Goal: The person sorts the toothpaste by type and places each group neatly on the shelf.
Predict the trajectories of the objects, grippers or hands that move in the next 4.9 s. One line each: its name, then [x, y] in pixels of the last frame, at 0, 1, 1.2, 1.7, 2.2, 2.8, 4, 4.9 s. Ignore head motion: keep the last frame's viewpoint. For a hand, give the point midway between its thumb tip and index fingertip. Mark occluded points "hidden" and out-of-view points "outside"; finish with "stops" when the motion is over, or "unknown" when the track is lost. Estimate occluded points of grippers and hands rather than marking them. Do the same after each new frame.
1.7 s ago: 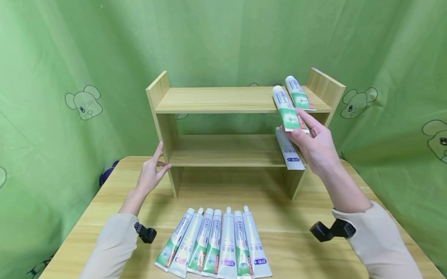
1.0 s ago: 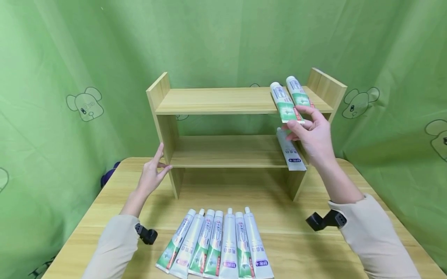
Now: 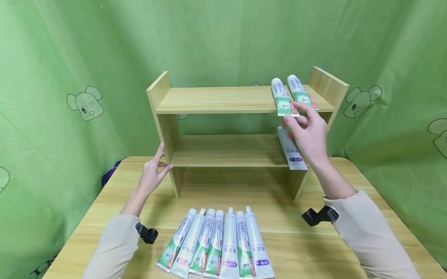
right hand: [299, 110] [296, 106] [295, 105] [295, 105] [298, 111] [292, 139] [278, 191] [270, 222]

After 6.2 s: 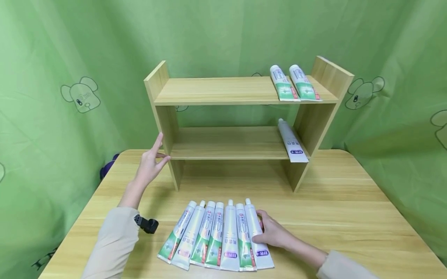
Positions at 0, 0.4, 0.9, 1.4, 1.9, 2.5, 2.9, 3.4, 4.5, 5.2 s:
white toothpaste tube with purple label: [257, 236] [259, 233] [264, 220] [269, 203] [275, 189] [278, 175] [279, 165] [276, 155] [274, 147] [272, 143]
right hand: [265, 224] [267, 223] [272, 211] [278, 195] [286, 181] [291, 172] [292, 171] [293, 170] [291, 162] [291, 157]

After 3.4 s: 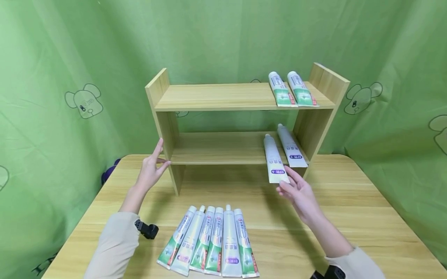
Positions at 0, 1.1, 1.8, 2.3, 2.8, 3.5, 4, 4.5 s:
white toothpaste tube with purple label: [275, 160] [273, 152] [271, 148] stops
right hand: [292, 174] [291, 167] [290, 161] [290, 161] [292, 168] [276, 186] [265, 202] [261, 215]

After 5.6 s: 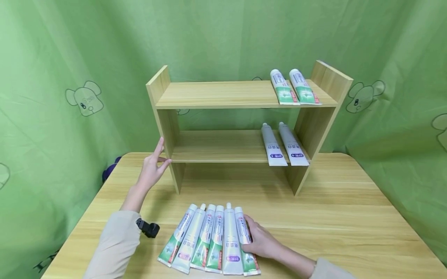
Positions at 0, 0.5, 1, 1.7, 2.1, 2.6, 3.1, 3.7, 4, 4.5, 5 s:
green and white toothpaste tube: [246, 241] [249, 242] [249, 242] [255, 221] [260, 211] [264, 200] [269, 183] [274, 165] [276, 155] [276, 140] [264, 127]
right hand: [253, 230] [256, 231] [256, 230] [263, 211] [268, 201] [272, 191] [279, 175] [285, 156] [288, 151] [289, 136] [288, 120]

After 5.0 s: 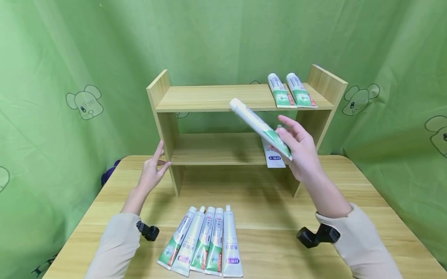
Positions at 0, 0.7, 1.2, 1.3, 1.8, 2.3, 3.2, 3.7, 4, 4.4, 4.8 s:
green and white toothpaste tube: [262, 129] [263, 112] [264, 109] [264, 108] [261, 105] [261, 100] [261, 93] stops
right hand: [285, 122] [285, 116] [282, 118] [281, 115] [272, 114] [274, 108] [277, 99] [276, 98] [280, 99] [291, 116] [313, 131]

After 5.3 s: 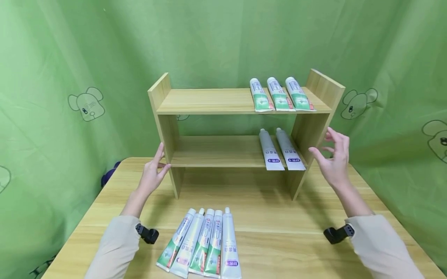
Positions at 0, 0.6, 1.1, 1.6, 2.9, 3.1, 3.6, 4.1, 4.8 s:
green and white toothpaste tube: [177, 239] [177, 239] [177, 239] [177, 239] [176, 240] [175, 241] [173, 237] [177, 225] [193, 202]
left hand: [179, 153] [173, 164] [177, 194] [185, 213] [193, 231] [193, 232] [189, 230] [192, 217] [206, 196]
right hand: [327, 139] [326, 144] [326, 147] stops

